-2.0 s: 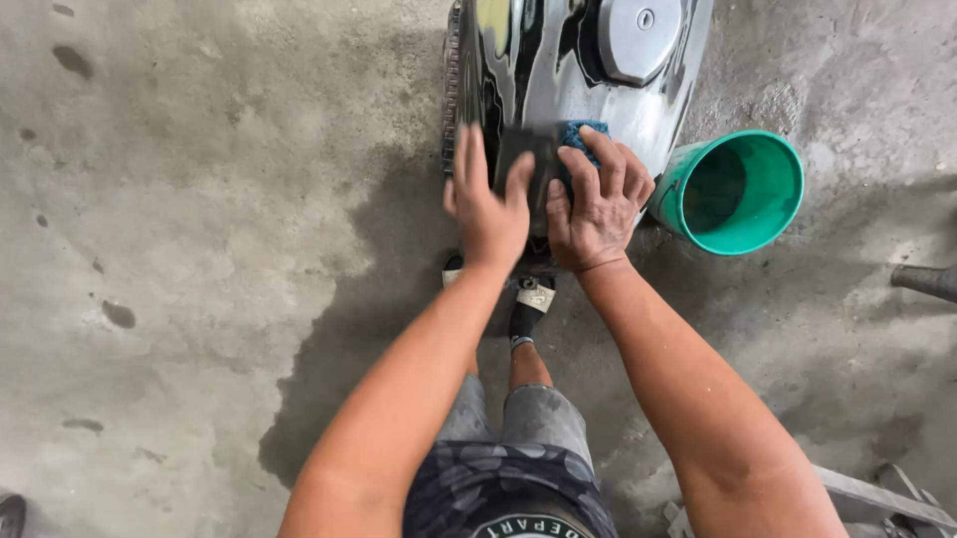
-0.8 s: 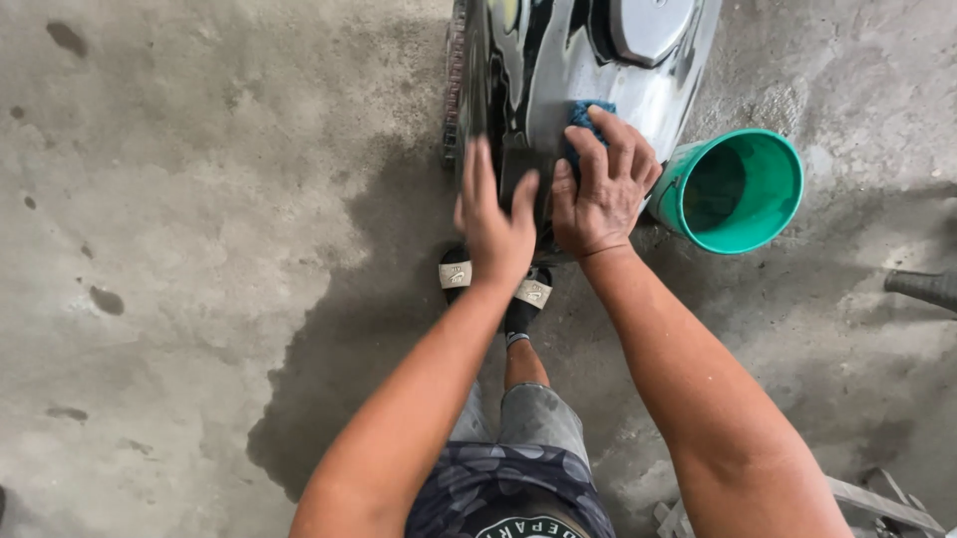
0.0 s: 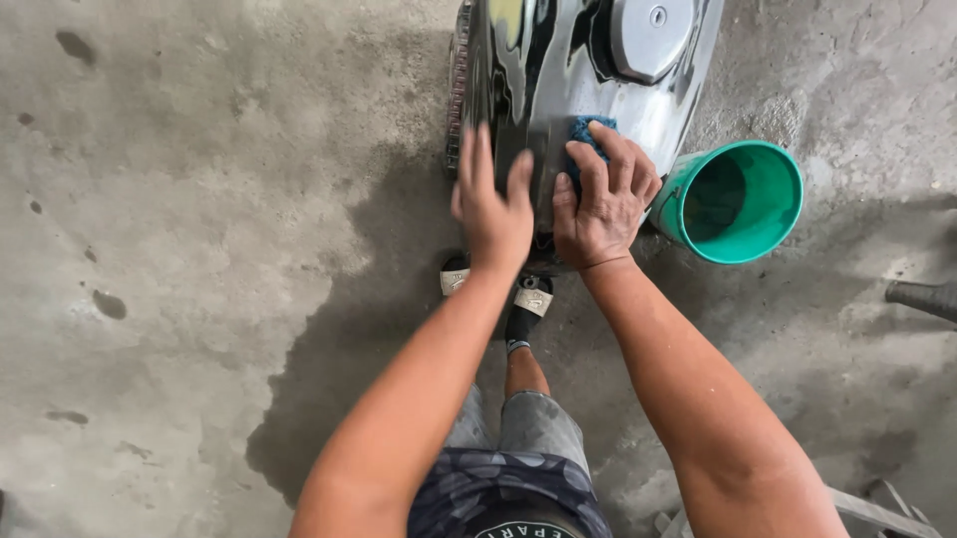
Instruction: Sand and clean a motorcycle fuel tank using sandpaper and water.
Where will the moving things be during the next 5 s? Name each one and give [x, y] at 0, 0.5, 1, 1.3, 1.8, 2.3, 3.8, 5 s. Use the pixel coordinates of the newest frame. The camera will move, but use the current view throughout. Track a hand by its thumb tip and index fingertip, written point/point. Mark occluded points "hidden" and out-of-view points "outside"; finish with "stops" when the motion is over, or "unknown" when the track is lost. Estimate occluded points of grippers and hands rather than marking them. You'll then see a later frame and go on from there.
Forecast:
dark sandpaper block: [513, 167] [525, 213] [518, 217] [509, 143] [434, 253] [440, 267] [574, 342] [606, 292]
blue cloth: [592, 138] [593, 132] [589, 134] [591, 134] [547, 172] [598, 285] [541, 366] [512, 228]
left hand: [529, 159]/[481, 126] [539, 212]/[483, 171] [531, 210]/[482, 172] [520, 138]/[477, 111] [432, 239]/[434, 253] [440, 257]/[434, 271] [550, 389]/[550, 361] [532, 272]/[547, 228]
right hand: [560, 180]/[572, 147] [560, 177]/[572, 142] [559, 180]/[571, 145] [561, 175]/[572, 143] [513, 209]/[493, 182] [599, 310]/[591, 288] [578, 362]/[570, 380] [612, 300]/[619, 284]

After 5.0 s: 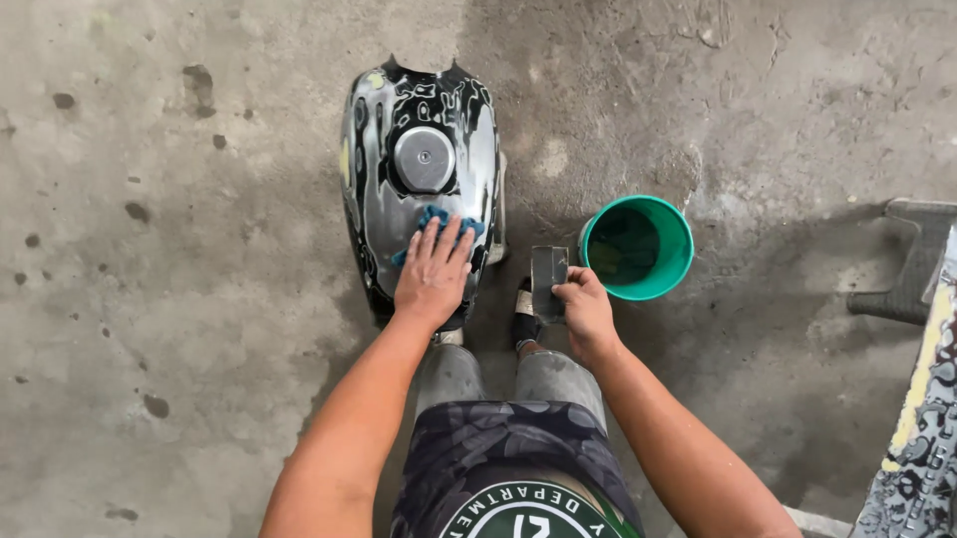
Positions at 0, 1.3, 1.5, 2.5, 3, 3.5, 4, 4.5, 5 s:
dark sandpaper block: [549, 281] [500, 240] [507, 172] [515, 150] [511, 155] [515, 162] [509, 173] [507, 198] [509, 196]
blue cloth: [440, 233] [467, 180] [469, 183] [471, 174] [472, 174] [472, 173] [475, 170] [472, 174] [481, 174]
left hand: [467, 267]/[468, 228] [475, 194]/[467, 146] [476, 197]/[468, 148] [478, 186]/[467, 136] [479, 186]/[468, 138] [478, 187]/[467, 138] [480, 186]/[469, 138] [479, 189]/[468, 140] [486, 194]/[481, 148]
right hand: [555, 287]/[560, 272] [497, 242]/[508, 235] [506, 181]/[516, 182] [510, 158]/[523, 164] [507, 160]/[519, 164] [510, 167]/[522, 171] [505, 178]/[517, 185] [498, 203]/[510, 208] [503, 200]/[513, 207]

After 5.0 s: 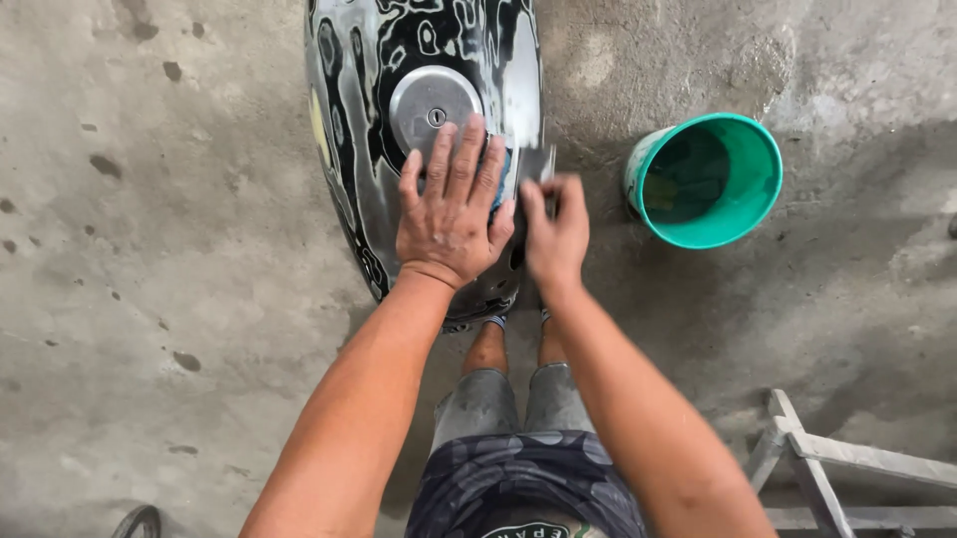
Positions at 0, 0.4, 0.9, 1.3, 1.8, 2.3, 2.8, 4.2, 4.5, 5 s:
dark sandpaper block: [535, 179] [535, 124] [532, 133] [536, 118] [535, 116] [540, 111] [542, 119] [541, 139] [526, 230] [528, 224]
right hand: [527, 187]/[541, 193] [527, 134]/[545, 140] [524, 138]/[541, 146] [528, 132]/[543, 141] [528, 132]/[545, 142] [533, 128]/[550, 137] [537, 135]/[554, 143] [534, 145]/[550, 156] [518, 236]/[530, 242] [520, 226]/[532, 231]

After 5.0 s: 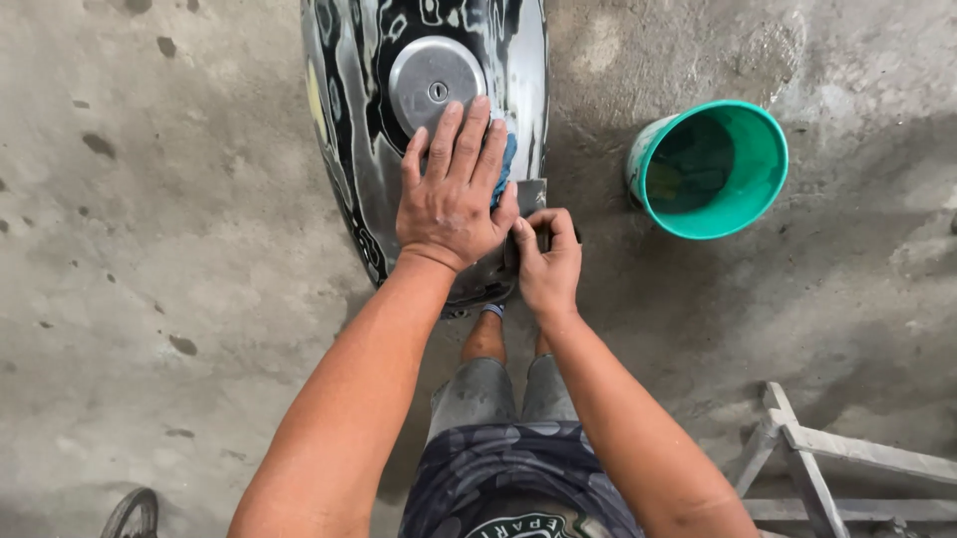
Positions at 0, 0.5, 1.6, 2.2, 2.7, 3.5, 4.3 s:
dark sandpaper block: [528, 215] [533, 187] [531, 188] [542, 132] [546, 136] [554, 97] [547, 180]
right hand: [520, 217]/[532, 222] [525, 194]/[547, 170] [526, 193]/[538, 186] [535, 138]/[556, 157] [533, 138]/[555, 153] [542, 110]/[557, 124] [533, 180]/[552, 170]

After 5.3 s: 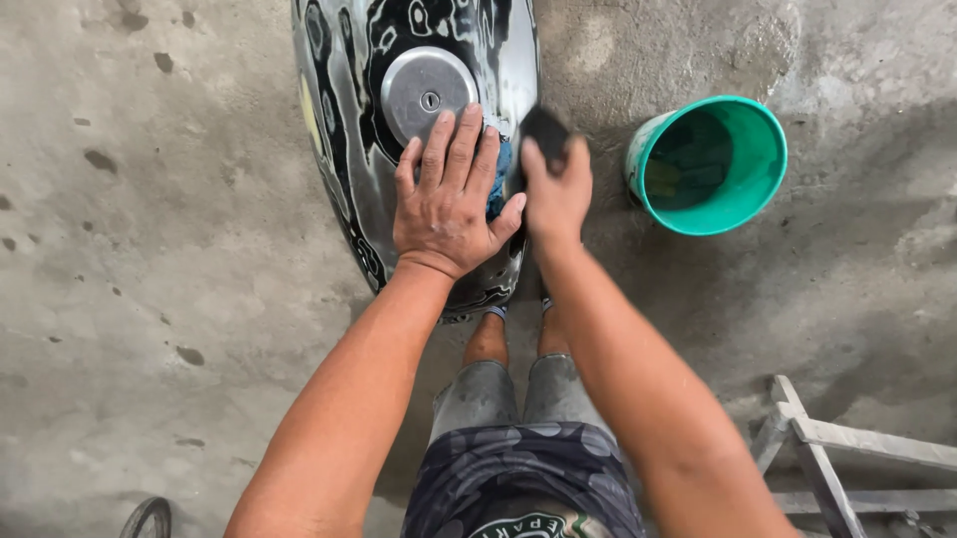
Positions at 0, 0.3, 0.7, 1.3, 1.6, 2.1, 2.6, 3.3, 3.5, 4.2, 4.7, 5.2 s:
dark sandpaper block: [541, 142] [534, 204] [540, 148] [540, 219] [541, 85] [551, 89] [559, 76] [541, 217] [549, 148] [549, 157] [539, 188] [537, 205]
right hand: [526, 145]/[546, 153] [516, 202]/[541, 181] [526, 150]/[540, 143] [528, 217]/[549, 203] [527, 102]/[544, 110] [540, 95]/[548, 99] [544, 90]/[553, 84] [526, 216]/[547, 193] [535, 152]/[551, 140] [534, 154]/[550, 146] [523, 185]/[540, 172] [526, 200]/[546, 188]

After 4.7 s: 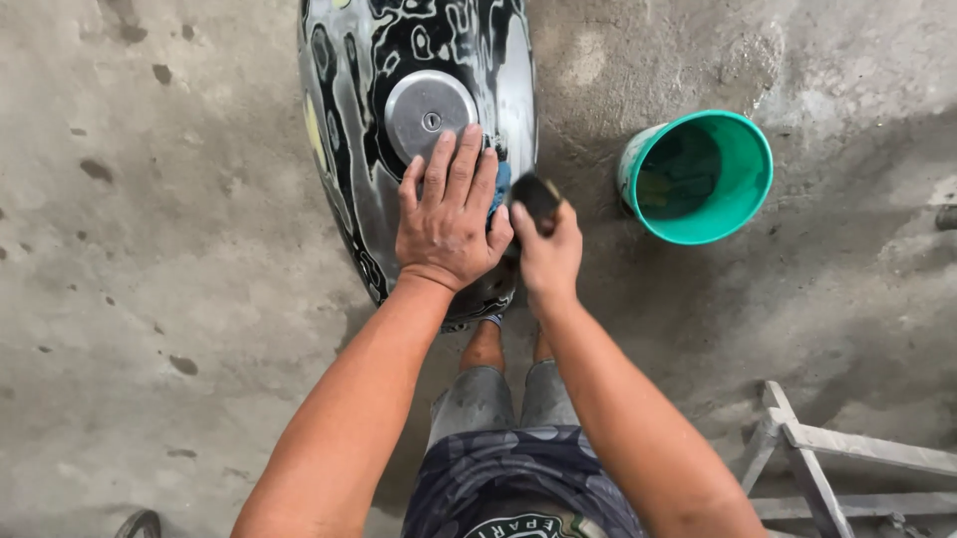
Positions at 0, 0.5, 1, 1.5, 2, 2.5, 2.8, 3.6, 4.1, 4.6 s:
dark sandpaper block: [531, 206] [528, 223] [538, 225] [533, 224] [540, 261] [593, 258] [608, 260] [576, 290] [557, 243] [556, 233]
blue cloth: [498, 185] [498, 185] [500, 187] [501, 179] [501, 210] hidden hidden [481, 222] [500, 179] [500, 180]
left hand: [501, 214]/[486, 155] [500, 215]/[486, 157] [503, 212]/[489, 154] [502, 212]/[489, 148] [504, 241]/[499, 200] [541, 123]/[552, 66] [527, 311]/[544, 272] [487, 249]/[484, 209] [507, 204]/[491, 159] [509, 204]/[491, 160]
right hand: [515, 203]/[532, 191] [518, 218]/[537, 206] [523, 215]/[540, 193] [520, 227]/[538, 208] [532, 259]/[546, 250] [593, 252]/[600, 244] [610, 254]/[616, 247] [568, 283]/[571, 273] [546, 234]/[554, 236] [544, 230]/[559, 242]

